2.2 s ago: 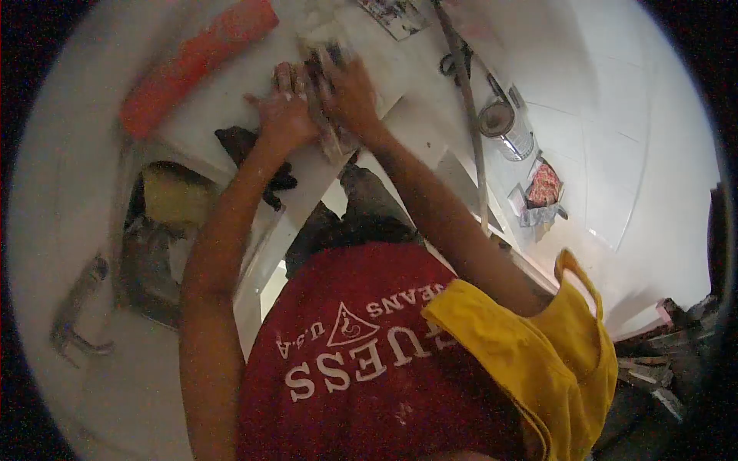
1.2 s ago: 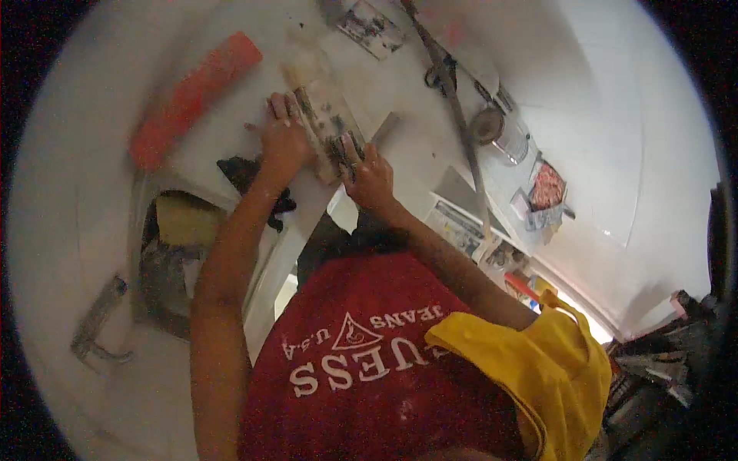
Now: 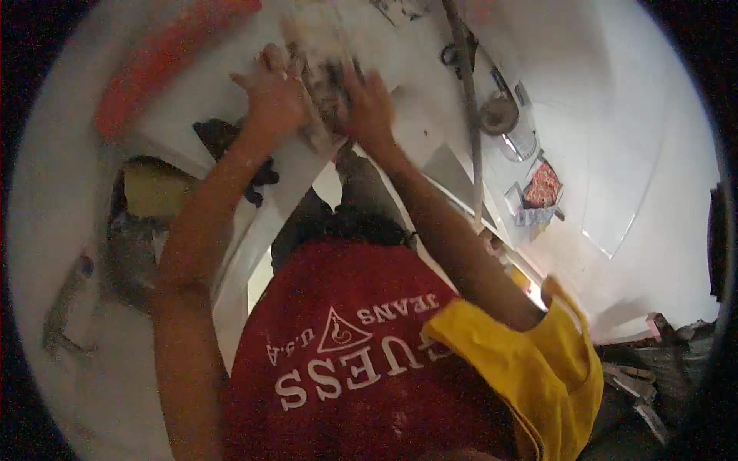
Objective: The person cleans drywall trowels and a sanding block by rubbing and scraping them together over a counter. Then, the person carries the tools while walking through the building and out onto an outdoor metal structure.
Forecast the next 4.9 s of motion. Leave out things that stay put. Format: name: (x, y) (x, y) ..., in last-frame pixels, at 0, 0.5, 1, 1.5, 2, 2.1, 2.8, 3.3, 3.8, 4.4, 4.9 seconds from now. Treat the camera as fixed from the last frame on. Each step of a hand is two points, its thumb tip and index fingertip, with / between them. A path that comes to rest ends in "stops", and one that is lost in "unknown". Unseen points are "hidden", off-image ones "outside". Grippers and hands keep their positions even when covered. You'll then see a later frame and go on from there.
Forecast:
large trowel with wooden handle: (325, 92) (316, 83) (308, 87) (319, 96) (328, 97) (324, 99) (325, 86) (330, 99) (333, 98) (337, 75) (332, 73)
dark sanding block: (352, 78) (327, 114) (327, 82) (333, 56) (340, 85) (342, 91) (324, 23) (440, 205) (439, 224) (438, 244) (447, 213)
left hand: (309, 96)/(293, 48) (299, 102)/(276, 46) (297, 99)/(279, 48) (310, 118)/(298, 69) (304, 109)/(301, 61) (296, 115)/(293, 64) (300, 100)/(302, 49) (316, 88)/(296, 52) (319, 70)/(314, 50) (350, 135)/(359, 106) (377, 121)/(374, 99)
right hand: (334, 99)/(342, 61) (317, 121)/(324, 83) (312, 107)/(317, 72) (328, 77)/(332, 51) (331, 53)/(342, 39) (336, 103)/(345, 68) (306, 46)/(316, 12) (431, 192)/(448, 175) (399, 237)/(398, 232) (431, 227)/(434, 224) (437, 200)/(449, 174)

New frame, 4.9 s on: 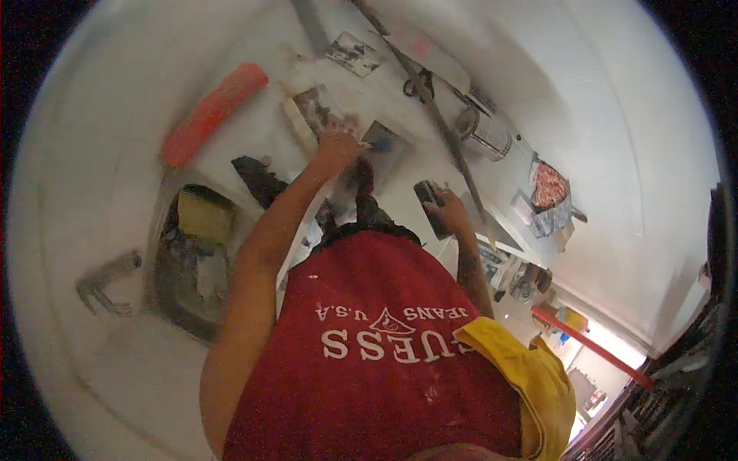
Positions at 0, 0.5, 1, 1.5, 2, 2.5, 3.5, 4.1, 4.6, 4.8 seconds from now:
large trowel with wooden handle: (321, 119) (318, 125) (318, 120) (312, 119) (315, 118) (312, 121) (302, 137) (404, 107) (402, 126) (371, 128)
dark sanding block: (432, 209) (340, 127) (325, 129) (309, 125) (327, 109) (312, 83) (431, 91) stops
left hand: (360, 147)/(355, 132) (303, 116)/(283, 100) (297, 113)/(284, 98) (293, 113)/(278, 101) (296, 108)/(298, 99) (299, 109)/(299, 100) (274, 131)/(266, 122) (378, 94)/(371, 95) (370, 122)/(364, 119) (323, 152)/(320, 151)
right hand: (426, 204)/(434, 182) (336, 151)/(336, 127) (330, 152)/(328, 125) (321, 149)/(316, 128) (330, 137)/(330, 115) (316, 101)/(316, 83) (372, 152)/(376, 112) (413, 115)/(416, 86) (412, 131)/(413, 116) (384, 145)/(385, 135)

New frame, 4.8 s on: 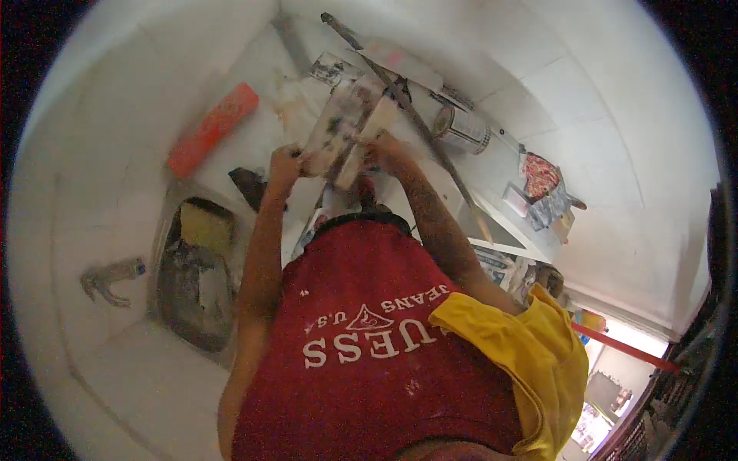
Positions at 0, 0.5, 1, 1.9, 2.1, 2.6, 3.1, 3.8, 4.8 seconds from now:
large trowel with wooden handle: (349, 130) (304, 145) (312, 140) (320, 142) (319, 141) (318, 142) (308, 136) (304, 133) (320, 142)
dark sanding block: (399, 92) (347, 82) (318, 92) (283, 93) (310, 117) (308, 110) (287, 97) (290, 104) (373, 93)
left hand: (307, 155)/(305, 155) (295, 119)/(288, 114) (328, 136)/(294, 111) (317, 139)/(294, 115) (314, 144)/(292, 117) (301, 134)/(283, 117) (281, 118)/(273, 114) (281, 117)/(272, 112) (309, 110)/(303, 99)
right hand: (363, 145)/(365, 138) (347, 114)/(349, 88) (338, 139)/(327, 117) (301, 119)/(292, 98) (329, 145)/(317, 124) (327, 140)/(321, 122) (304, 125)/(297, 105) (304, 128)/(294, 110) (368, 113)/(372, 92)

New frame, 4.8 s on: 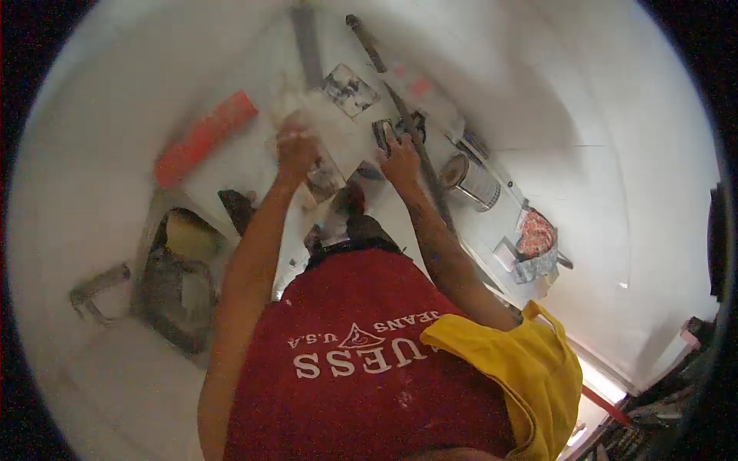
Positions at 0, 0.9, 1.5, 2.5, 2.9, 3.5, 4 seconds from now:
dark sanding block: (386, 137) (386, 137) (381, 139) (387, 128) (388, 132) (336, 107) (332, 114)
small flat metal scraper trowel: (349, 90) (301, 93) (332, 154) (329, 160) (337, 155) (327, 140) (326, 150)
left hand: (313, 135)/(308, 119) (282, 86)/(276, 77) (319, 139)/(309, 133) (311, 133)/(309, 133) (340, 124)/(330, 103) (341, 163)/(329, 128) (332, 160)/(321, 128)
right hand: (377, 151)/(386, 127) (376, 153)/(384, 125) (376, 153)/(384, 129) (368, 146)/(371, 138) (378, 154)/(386, 123) (332, 126)/(332, 106) (331, 127)/(325, 109)

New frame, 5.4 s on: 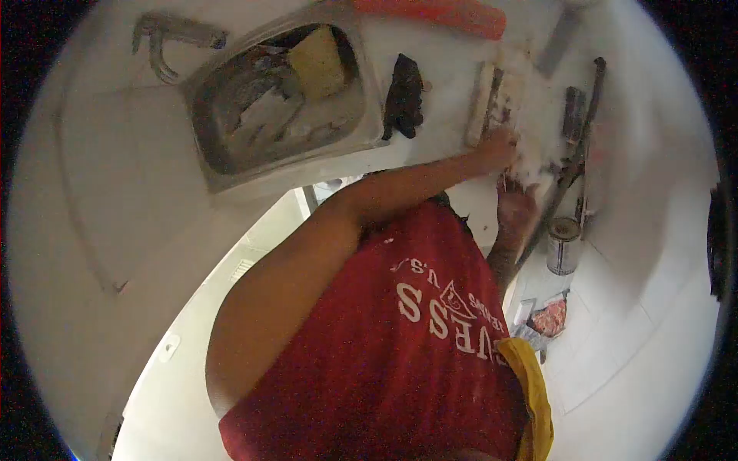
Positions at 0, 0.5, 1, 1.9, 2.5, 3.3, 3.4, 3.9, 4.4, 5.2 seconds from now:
large trowel with wooden handle: (494, 104) (492, 112) (521, 183) (467, 307) (430, 357) (447, 350) (446, 351) (481, 358) (460, 375) (467, 290)
small flat metal scraper trowel: (525, 167) (532, 227) (505, 235) (463, 318) (432, 347) (438, 360) (438, 361) (442, 369) (441, 379) (445, 297)
left hand: (517, 155)/(514, 144) (489, 109)/(479, 105) (510, 187)/(518, 172) (455, 307)/(463, 300) (422, 347)/(423, 348) (452, 357)/(453, 345) (465, 329)/(458, 335) (483, 347)/(484, 339) (467, 366)/(467, 358) (475, 297)/(484, 284)
right hand: (517, 180)/(517, 169) (513, 234)/(526, 227) (490, 250)/(504, 238) (436, 313)/(453, 314) (423, 344)/(435, 347) (434, 355)/(440, 352) (438, 356)/(445, 351) (440, 373)/(441, 374) (441, 380)/(444, 381) (455, 301)/(460, 301)

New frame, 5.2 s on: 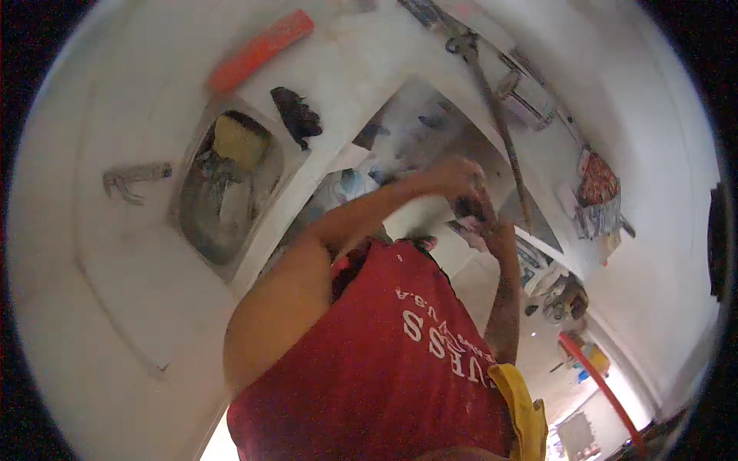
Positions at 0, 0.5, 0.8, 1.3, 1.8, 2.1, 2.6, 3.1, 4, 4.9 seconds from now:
large trowel with wooden handle: (470, 205) (464, 216) (482, 215) (534, 154) (538, 196) (519, 200) (520, 214) (524, 267) (510, 329) (412, 311)
dark sanding block: (420, 12) (420, 12) (420, 12) (420, 12) (420, 12) (420, 12) (420, 12) (420, 12) (427, 51) (528, 295)
small flat metal scraper trowel: (467, 234) (461, 246) (467, 234) (497, 172) (501, 210) (491, 214) (494, 229) (503, 270) (494, 317) (411, 298)
left hand: (477, 200)/(478, 184) (290, 105)/(280, 94) (305, 102)/(293, 97) (300, 94)/(286, 84) (307, 108)/(300, 103) (308, 94)/(308, 83) (326, 90)/(321, 88) (416, 45)/(422, 36) (426, 50)/(433, 55) (533, 301)/(522, 297)
right hand: (479, 230)/(485, 227) (466, 235)/(473, 234) (479, 230)/(485, 233) (511, 180)/(509, 180) (520, 212)/(515, 211) (506, 216)/(510, 212) (513, 235)/(507, 230) (506, 283)/(515, 275) (495, 328)/(497, 324) (413, 308)/(404, 312)

